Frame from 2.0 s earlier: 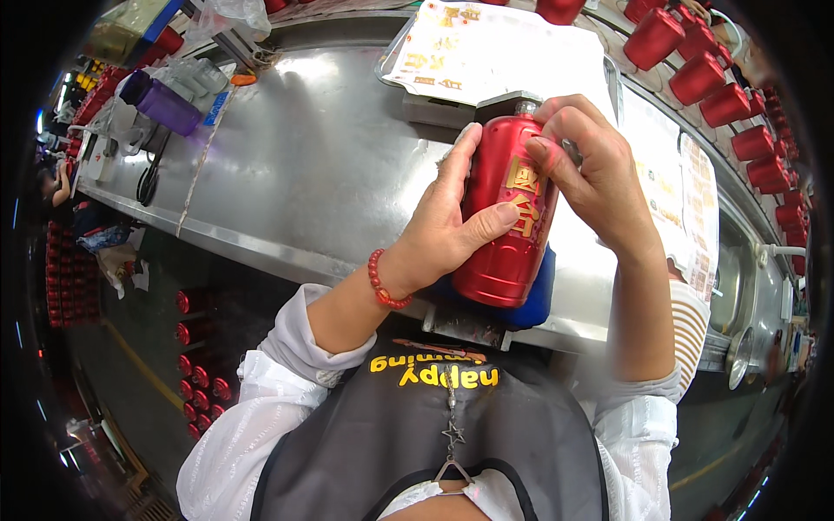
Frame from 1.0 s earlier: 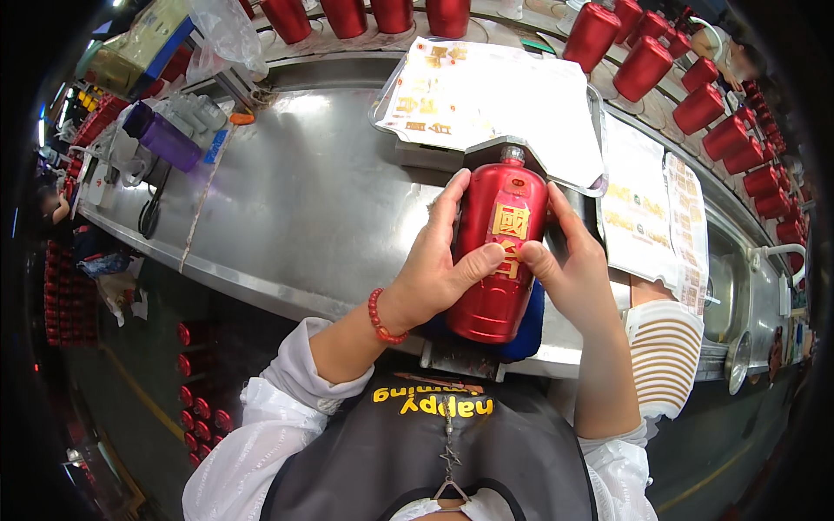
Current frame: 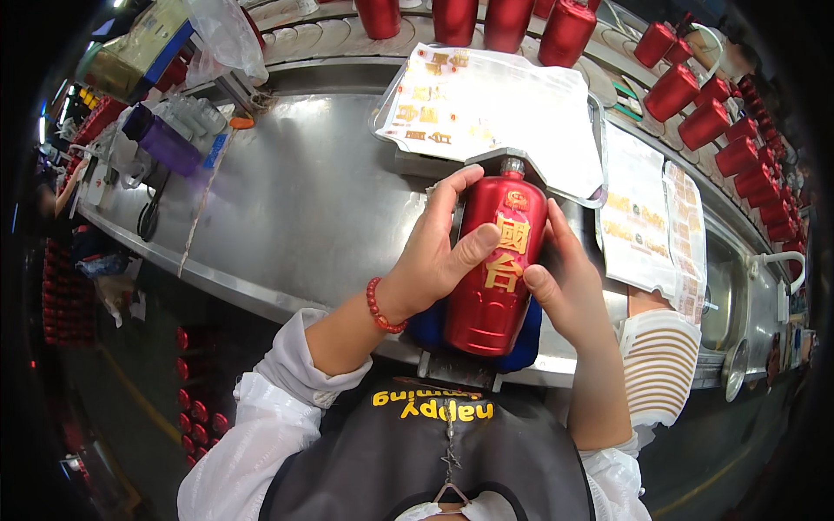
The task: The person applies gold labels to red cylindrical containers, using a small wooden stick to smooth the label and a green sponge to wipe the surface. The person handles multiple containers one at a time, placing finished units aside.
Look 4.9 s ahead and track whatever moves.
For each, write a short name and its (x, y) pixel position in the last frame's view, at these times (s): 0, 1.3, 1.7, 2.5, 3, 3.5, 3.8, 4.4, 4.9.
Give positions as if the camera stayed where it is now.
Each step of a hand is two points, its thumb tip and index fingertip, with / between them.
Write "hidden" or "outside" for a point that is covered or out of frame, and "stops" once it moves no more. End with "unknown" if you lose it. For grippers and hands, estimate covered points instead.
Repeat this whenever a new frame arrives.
dark green scraper: hidden hidden (534, 174) (512, 224) (545, 284) (510, 311) (495, 336) (599, 220) hidden
left hand: (494, 228)/(478, 174) (518, 249)/(527, 193) (510, 286)/(528, 235) (472, 204)/(474, 157) (499, 281)/(528, 203) (479, 351)/(455, 250) (482, 341)/(455, 248) (492, 318)/(528, 233) (513, 345)/(533, 294)
right hand: (520, 268)/(552, 202) (507, 282)/(553, 203) (530, 177)/(526, 154) (523, 241)/(523, 220) (547, 263)/(548, 255) (513, 291)/(522, 273) (495, 308)/(482, 290) (611, 203)/(609, 186) (653, 213)/(666, 221)

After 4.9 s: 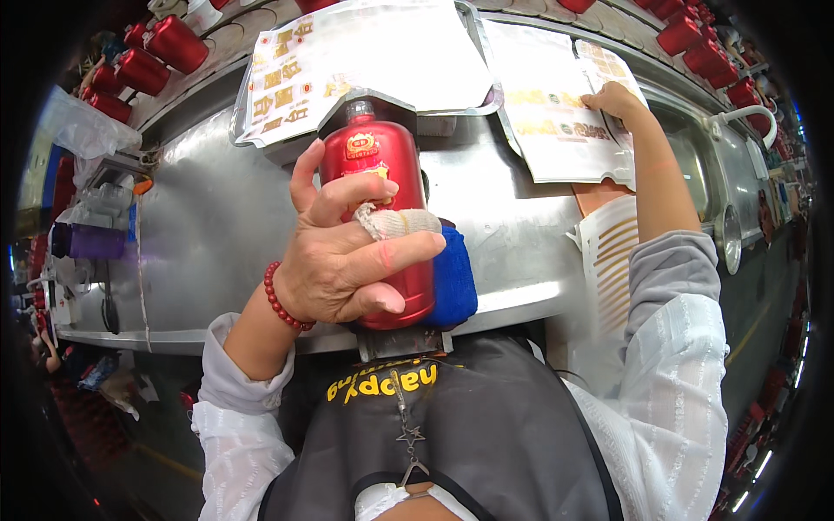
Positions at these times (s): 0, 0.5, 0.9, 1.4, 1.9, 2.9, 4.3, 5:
red bottle with gold characters: (378, 215) (378, 218) (383, 214) (401, 207) (382, 267) (382, 214) (382, 214) (376, 217)
wide gold dragon label with green seal: hidden (561, 79) (520, 121) (530, 210) (467, 238) (409, 264) (405, 258) (398, 263)
left hand: (415, 310)/(434, 239) (413, 289)/(429, 225) (376, 210)/(418, 146) (384, 178)/(410, 127) (303, 240)/(326, 201) (355, 269)/(353, 280) (353, 264)/(344, 274) (374, 297)/(327, 201)
right hand: (581, 100)/(600, 104) (584, 61)/(597, 62) (588, 86)/(630, 86) (586, 137)/(639, 127) (405, 286)/(376, 206) (484, 238)/(502, 246) (460, 239)/(478, 244) (441, 265)/(449, 224)

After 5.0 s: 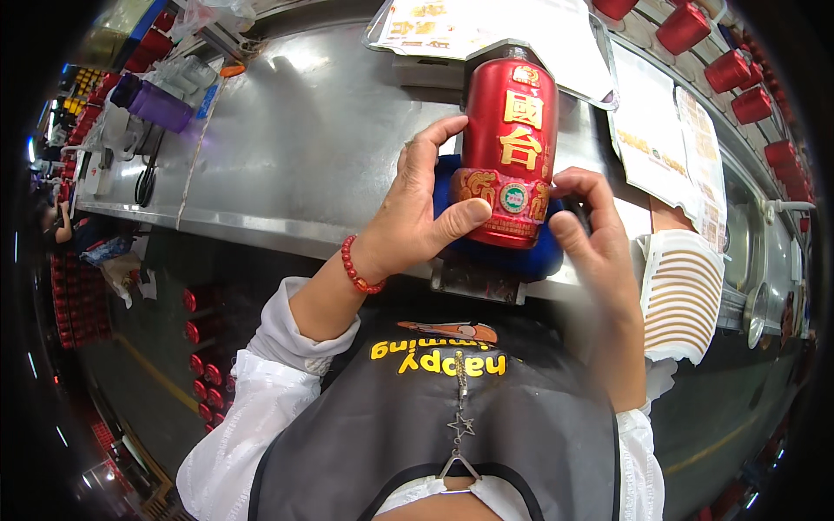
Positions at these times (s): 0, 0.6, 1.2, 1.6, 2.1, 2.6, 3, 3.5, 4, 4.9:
dark green scraper: hidden hidden hidden hidden hidden hidden hidden (551, 207) (555, 212) (579, 214)
wide gold dragon label with green seal: (511, 198) (513, 199) (524, 201) (528, 197) (516, 194) (484, 192) (481, 191) (478, 187) (485, 191) (510, 192)
left hand: (489, 213)/(458, 121) (492, 221)/(459, 124) (485, 238)/(497, 168) (482, 238)/(471, 172) (498, 240)/(467, 150) (500, 246)/(454, 144) (508, 250)/(458, 142) (512, 249)/(456, 139) (495, 244)/(452, 147) (506, 241)/(461, 132)
right hand: (549, 214)/(559, 185) (528, 230)/(554, 190) (526, 255)/(539, 207) (534, 252)/(531, 210) (521, 255)/(529, 205) (521, 253)/(543, 198) (520, 253)/(539, 196) (563, 196)/(576, 161) (561, 192)/(560, 180) (577, 201)/(578, 195)

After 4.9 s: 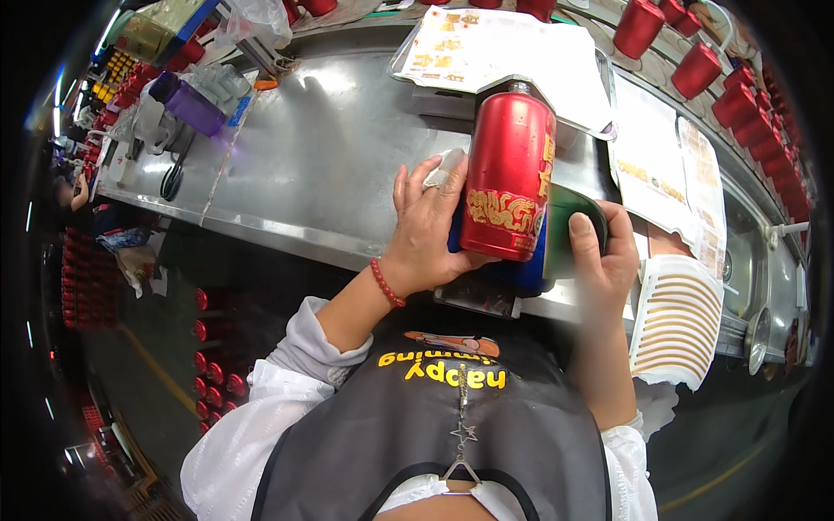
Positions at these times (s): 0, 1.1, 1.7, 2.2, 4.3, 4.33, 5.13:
dark green scraper: (571, 232) (557, 230) (557, 234) (558, 234) (554, 243) (552, 241) (564, 237)
left hand: (504, 257)/(467, 156) (493, 214)/(475, 144) (492, 207)/(473, 147) (508, 261)/(471, 164) (500, 232)/(541, 187) (502, 218)/(541, 173) (501, 265)/(536, 223)

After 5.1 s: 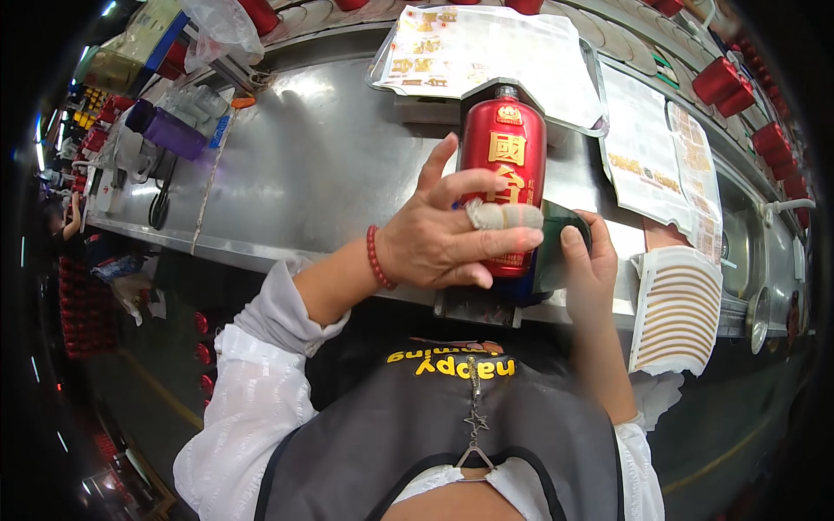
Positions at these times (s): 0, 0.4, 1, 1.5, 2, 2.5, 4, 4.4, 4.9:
red bottle with gold characters: (500, 182) (500, 180) (490, 177) (501, 178) (504, 180) (488, 177) (483, 171) (500, 179) (504, 186)
dark green scraper: (560, 242) (566, 230) (537, 225) (535, 246) (559, 246) (575, 217) (532, 183) hidden hidden
wide gold dragon label with green seal: (495, 227) (492, 224) (468, 216) (511, 217) (505, 220) (492, 215) (492, 207) (500, 215) (504, 223)
thin gold strip: hidden hidden hidden hidden hidden hidden (682, 237) (630, 259) (514, 277)
left hand: (499, 283)/(531, 236) (498, 268)/(462, 172) (489, 267)/(443, 174) (501, 269)/(454, 162) (506, 266)/(464, 166) (484, 264)/(449, 177) (479, 259)/(440, 181) (499, 267)/(452, 175) (504, 287)/(506, 258)
right hand: (568, 226)/(563, 216) (565, 217)/(564, 206) (556, 210)/(553, 203) (533, 271)/(532, 255) (556, 235)/(559, 219) (590, 244)/(582, 207) (688, 239)/(688, 241) (638, 275)/(642, 277) (525, 286)/(532, 279)

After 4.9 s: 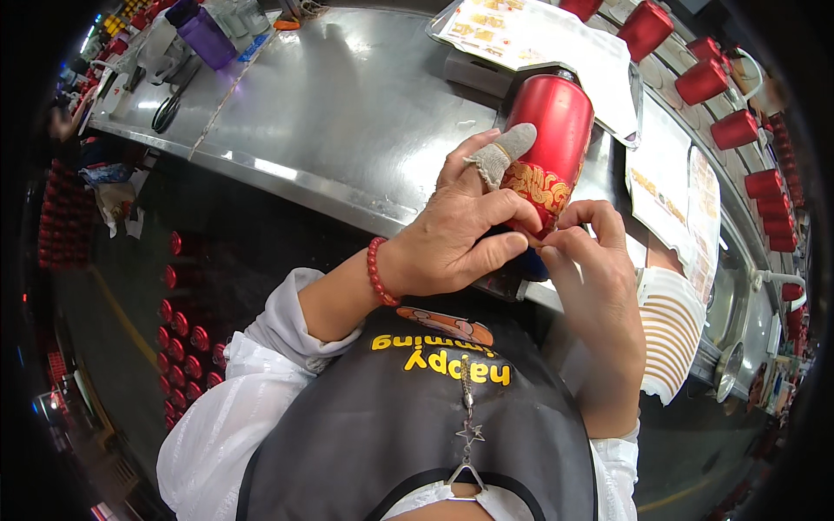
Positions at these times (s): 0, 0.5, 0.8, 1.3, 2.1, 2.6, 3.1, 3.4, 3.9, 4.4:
thin gold strip: (536, 241) (522, 227) (528, 229) (536, 233) (537, 235) (548, 243) (539, 241) (531, 237) (538, 240) (532, 235)
left hand: (527, 247)/(533, 220) (501, 212)/(488, 202) (509, 215)/(488, 181) (524, 218)/(497, 169) (486, 247)/(505, 249) (494, 253)/(510, 256) (482, 243)/(506, 253) (508, 231)/(536, 176) (476, 253)/(490, 250) (495, 230)/(505, 209)
right hand: (543, 254)/(552, 248) (544, 240)/(557, 244) (548, 238)/(561, 247) (551, 239)/(560, 246) (555, 244)/(564, 252) (563, 253)/(573, 265) (567, 259)/(577, 267) (567, 259)/(580, 270) stops

